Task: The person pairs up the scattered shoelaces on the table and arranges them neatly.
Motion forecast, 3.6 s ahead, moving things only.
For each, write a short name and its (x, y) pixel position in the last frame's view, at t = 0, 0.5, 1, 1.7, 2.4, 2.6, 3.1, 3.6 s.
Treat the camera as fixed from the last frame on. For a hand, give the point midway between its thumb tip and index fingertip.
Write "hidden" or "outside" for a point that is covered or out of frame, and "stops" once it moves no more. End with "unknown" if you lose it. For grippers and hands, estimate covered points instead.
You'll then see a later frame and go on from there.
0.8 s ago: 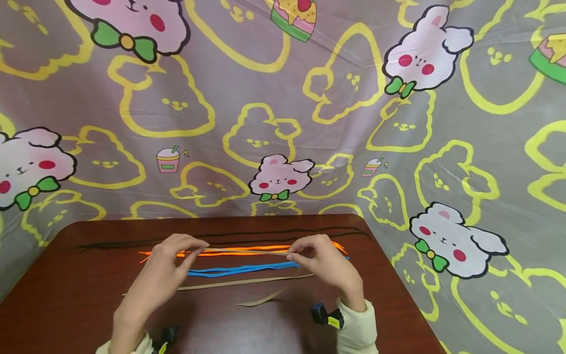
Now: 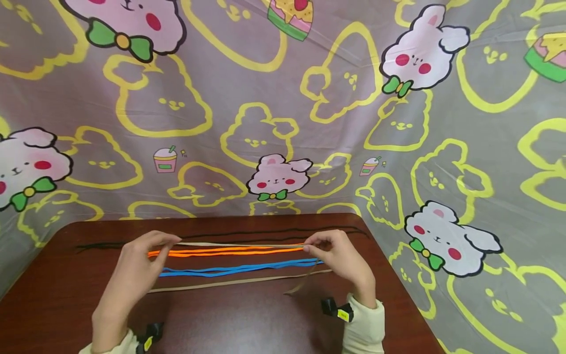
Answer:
tan flat shoelace: (241, 246) (238, 243) (236, 242) (231, 254) (230, 271) (232, 276) (234, 284) (236, 287)
left hand: (175, 244) (159, 237) (138, 236) (111, 255) (102, 277) (103, 283) (113, 301) (115, 302)
right hand: (304, 250) (311, 249) (314, 248) (326, 257) (341, 268) (343, 272) (346, 276) (350, 277)

